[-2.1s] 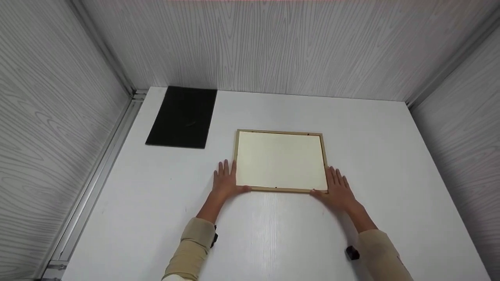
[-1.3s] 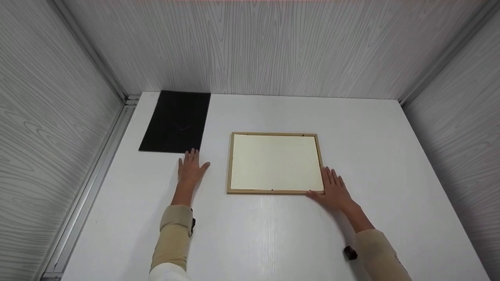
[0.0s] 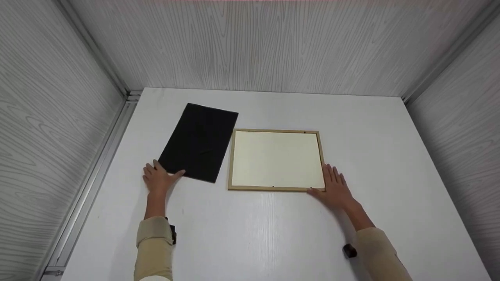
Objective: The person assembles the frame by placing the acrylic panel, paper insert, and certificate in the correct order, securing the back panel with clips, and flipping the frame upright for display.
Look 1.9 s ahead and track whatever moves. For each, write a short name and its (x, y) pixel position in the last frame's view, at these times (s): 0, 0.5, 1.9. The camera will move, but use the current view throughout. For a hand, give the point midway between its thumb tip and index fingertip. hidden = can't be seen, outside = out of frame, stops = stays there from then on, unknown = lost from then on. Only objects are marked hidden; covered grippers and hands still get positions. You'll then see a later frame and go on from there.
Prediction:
left hand: (166, 161) (164, 161) (156, 160)

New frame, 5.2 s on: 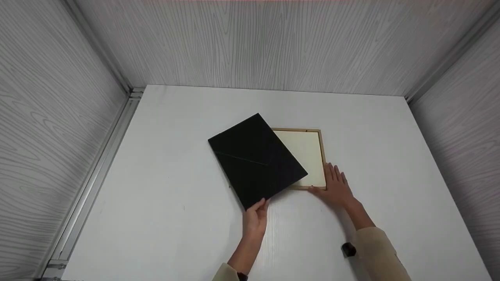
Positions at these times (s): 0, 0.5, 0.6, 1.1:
black back panel: (256, 159) (258, 160) (259, 161) (267, 161)
left hand: (257, 192) (259, 188) (257, 187) (271, 187)

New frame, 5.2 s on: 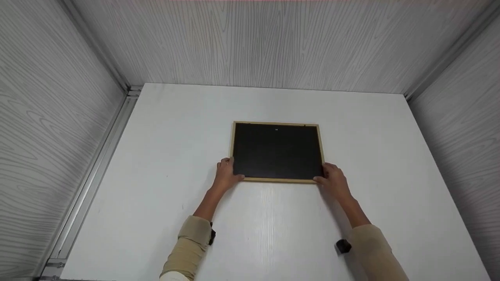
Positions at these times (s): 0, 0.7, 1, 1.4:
black back panel: (277, 151) (279, 138) stops
wooden picture frame: (277, 151) (279, 139) stops
left hand: (236, 161) (238, 149) stops
right hand: (315, 166) (316, 153) stops

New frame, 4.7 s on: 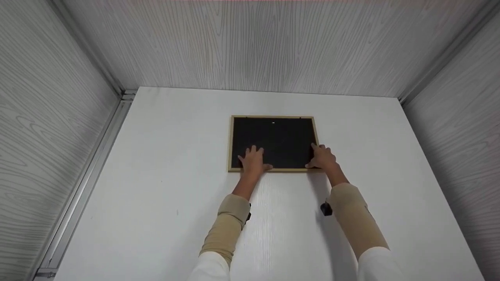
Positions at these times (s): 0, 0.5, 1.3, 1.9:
left hand: (264, 154) (265, 152) (263, 150) (250, 147)

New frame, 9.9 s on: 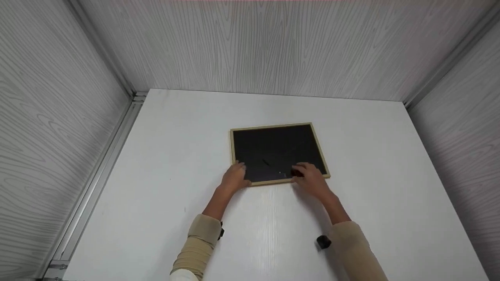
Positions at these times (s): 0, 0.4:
right hand: (289, 169) (309, 165)

